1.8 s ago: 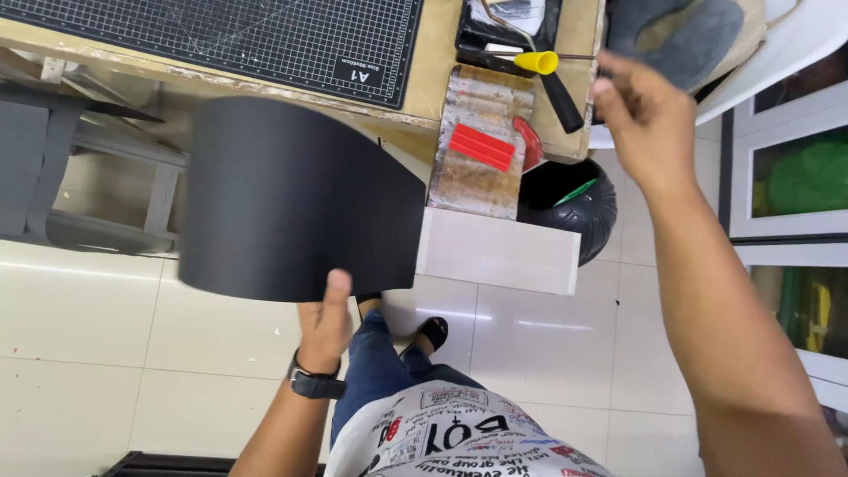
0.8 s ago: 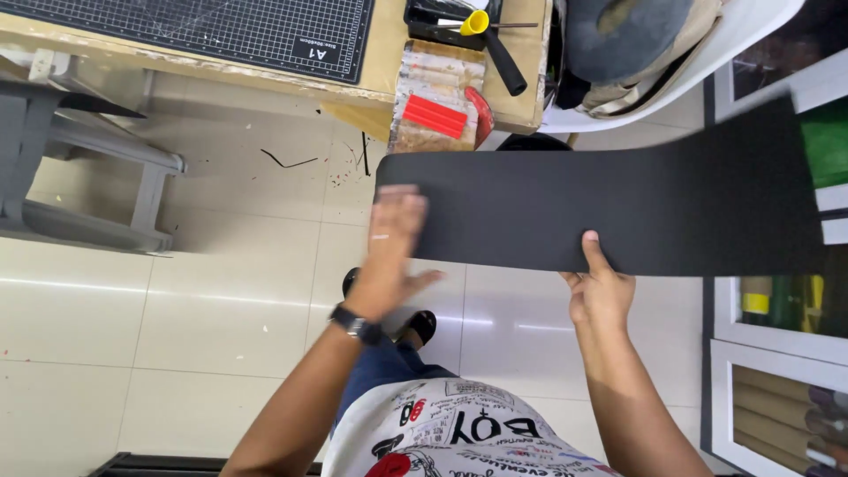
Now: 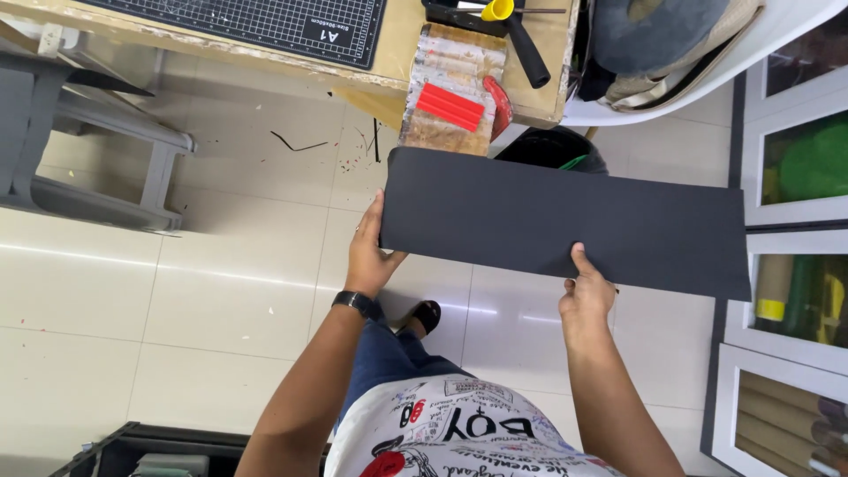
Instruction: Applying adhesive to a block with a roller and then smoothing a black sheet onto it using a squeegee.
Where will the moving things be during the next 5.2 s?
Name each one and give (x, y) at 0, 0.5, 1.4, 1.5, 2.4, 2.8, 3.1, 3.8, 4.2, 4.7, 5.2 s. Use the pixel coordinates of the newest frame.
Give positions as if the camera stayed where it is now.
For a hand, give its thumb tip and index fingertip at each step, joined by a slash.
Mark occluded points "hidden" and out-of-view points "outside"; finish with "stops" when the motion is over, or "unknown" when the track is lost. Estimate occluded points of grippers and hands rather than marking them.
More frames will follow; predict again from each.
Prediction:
black sheet: (566, 221) (563, 222) (561, 225) (561, 225) (544, 222) (486, 215) (476, 210) (457, 218) (457, 220) (414, 209) (417, 202)
red squeegee: (449, 107) (449, 107) (449, 107) (449, 107) (449, 107) (449, 107) (449, 107) (439, 105) (435, 205) (488, 279) (478, 245)
left hand: (411, 246)/(381, 189) (408, 245)/(381, 188) (388, 196)/(388, 190) (388, 196)/(388, 190) (391, 194)/(392, 180) (433, 217)/(424, 176) (507, 228)/(513, 188) (378, 198)/(371, 203) (377, 184)/(376, 195) (376, 199)/(336, 158) (462, 243)/(472, 192)
right hand: (571, 243)/(590, 259) (573, 241)/(573, 246) (573, 243)/(571, 246) (572, 243)/(571, 247) (568, 246)/(573, 248) (528, 297)/(518, 286) (532, 262)/(523, 243) (440, 122)/(448, 87) (426, 175)/(432, 170) (489, 242)/(478, 242) (489, 258)/(483, 227)

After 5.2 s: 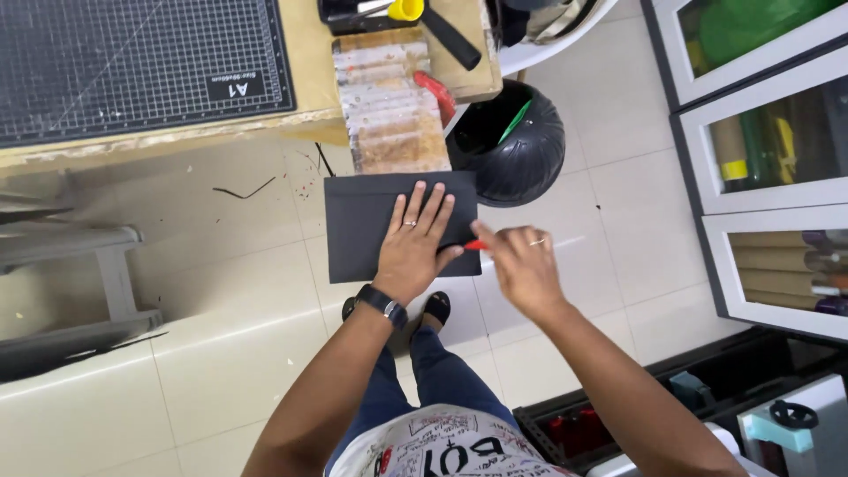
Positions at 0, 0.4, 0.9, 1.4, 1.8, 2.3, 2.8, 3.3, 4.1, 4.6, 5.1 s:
black sheet: (401, 227) (404, 225) (405, 225) (406, 227) (394, 228) (451, 212) (437, 211) stops
red squeegee: (477, 245) (480, 216) (475, 229) (477, 175) (483, 258) (393, 273) (381, 252) (363, 230) (368, 284) (350, 182) (412, 185)
left hand: (461, 249)/(452, 197) (470, 265)/(451, 198) (469, 265)/(452, 196) (472, 270)/(454, 197) (333, 235)/(301, 221) (358, 226)/(326, 222) (374, 230)/(356, 213) (374, 194)/(356, 192) (373, 192)/(352, 190) (314, 156)/(346, 181) (345, 196)/(354, 198)
right hand: (493, 254)/(476, 228) (491, 224)/(484, 208) (489, 235)/(472, 217) (484, 181)/(474, 158) (477, 241)/(470, 232) (383, 278)/(380, 234) (394, 257)/(376, 231) (376, 231)/(369, 224) (380, 282)/(376, 279) (358, 188)/(361, 179) (414, 193)/(435, 182)

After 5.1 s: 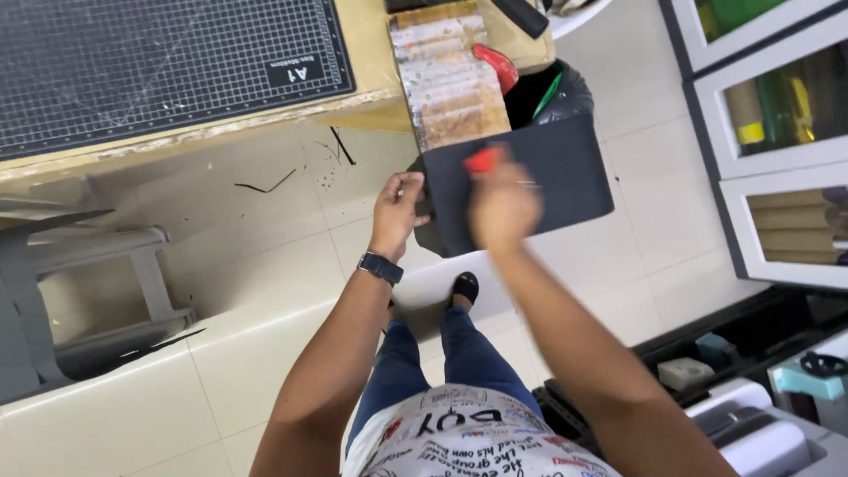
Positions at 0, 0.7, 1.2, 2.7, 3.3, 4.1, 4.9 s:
red squeegee: (482, 162) (564, 161) (549, 195) (440, 215) (549, 174) (552, 199) (469, 166)
left hand: (418, 177)/(423, 179) (428, 187)/(426, 173) (442, 188)/(422, 174) (406, 174)/(423, 177) (439, 191)/(424, 177) (434, 188)/(420, 177) (415, 185)/(422, 177)
right hand: (482, 170)/(504, 158) (544, 175)/(567, 155) (549, 204)/(569, 189) (453, 218)/(444, 209) (541, 187)/(552, 173) (551, 209)/(573, 192) (471, 180)/(484, 163)

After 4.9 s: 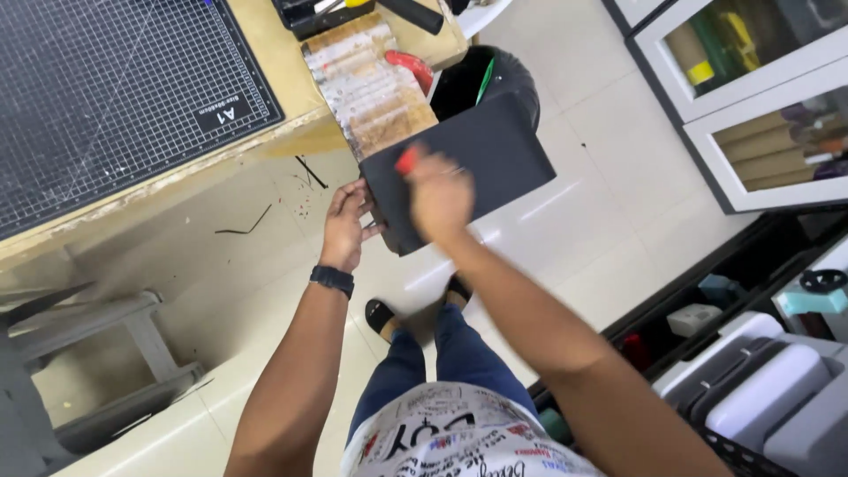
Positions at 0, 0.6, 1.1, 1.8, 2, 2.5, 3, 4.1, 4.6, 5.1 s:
black sheet: (460, 170) (457, 177) (460, 172) (460, 169) (438, 183) (395, 196) (395, 199) (404, 198) (412, 191) (414, 189)
red squeegee: (408, 162) (479, 139) (409, 205) (520, 208) (496, 222) (488, 247) (466, 186) (448, 138) (469, 193) (442, 166)
left hand: (359, 191)/(367, 183) (372, 193)/(369, 182) (388, 200)/(372, 183) (419, 204)/(433, 190) (411, 216)/(431, 196) (464, 181)/(475, 169) (447, 162)/(451, 121) (440, 229)/(425, 179) (430, 230)/(425, 179) (430, 232)/(425, 183)
right hand: (414, 174)/(422, 156) (485, 149)/(499, 128) (410, 219)/(417, 195) (510, 217)/(529, 178) (491, 232)/(497, 198) (489, 253)/(479, 229) (481, 182)/(465, 175) (456, 141)/(446, 130) (482, 194)/(470, 187) (453, 168)/(442, 158)

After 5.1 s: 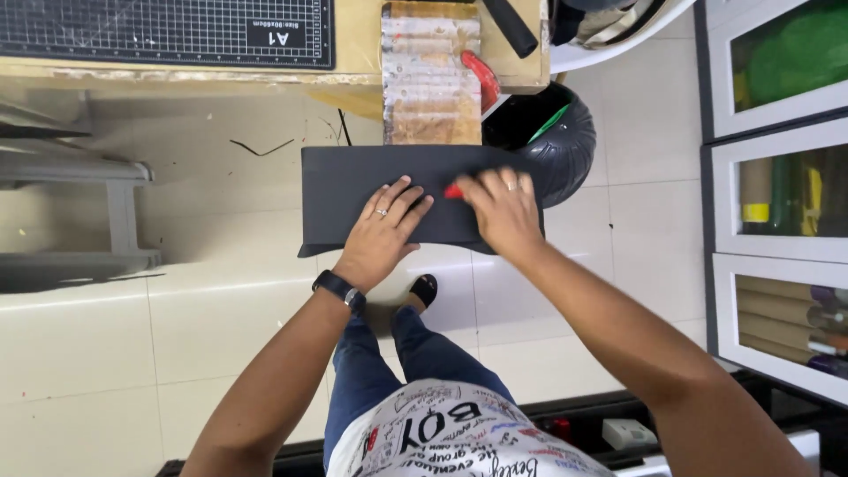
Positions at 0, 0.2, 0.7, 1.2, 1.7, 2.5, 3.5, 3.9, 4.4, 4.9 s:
black sheet: (417, 199) (414, 196) (437, 208) (461, 206) (418, 216) (420, 220) (456, 218) stops
red squeegee: (454, 191) (445, 160) (454, 210) (539, 197) (503, 219) (440, 178) (450, 227) (424, 184) (399, 187) (396, 176)
left hand: (414, 247)/(430, 198) (405, 254)/(396, 177) (410, 262)/(331, 182) (430, 261)/(353, 178) (404, 273)/(390, 198) (404, 272)/(323, 194) (448, 274)/(370, 196) stops
right hand: (463, 198)/(458, 183) (452, 165)/(450, 154) (463, 213)/(456, 201) (531, 191)/(544, 170) (504, 227)/(509, 185) (448, 182)/(443, 169) (459, 232)/(454, 219) (434, 192)/(432, 177) (409, 194)/(408, 182) (405, 184)/(402, 167)

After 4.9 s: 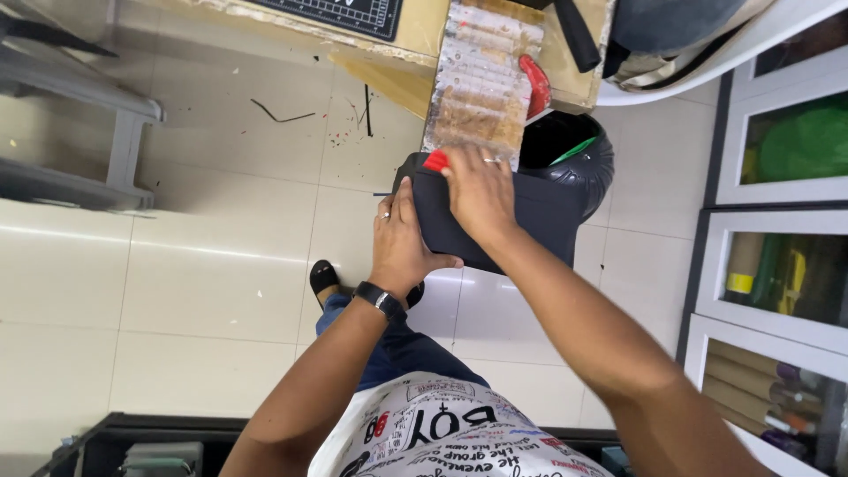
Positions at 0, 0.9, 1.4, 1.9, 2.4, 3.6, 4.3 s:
red squeegee: (436, 162) (428, 170) (462, 180) (425, 225) (411, 215) (466, 182) (447, 175)
left hand: (461, 268)/(404, 182) (391, 222)/(413, 180) (383, 221)/(408, 180) stops
right hand: (443, 172)/(443, 155) (424, 189)/(450, 157) (457, 194)/(485, 166) (432, 235)/(431, 219) (423, 225)/(419, 211) (467, 195)/(486, 166) (442, 191)/(469, 163)

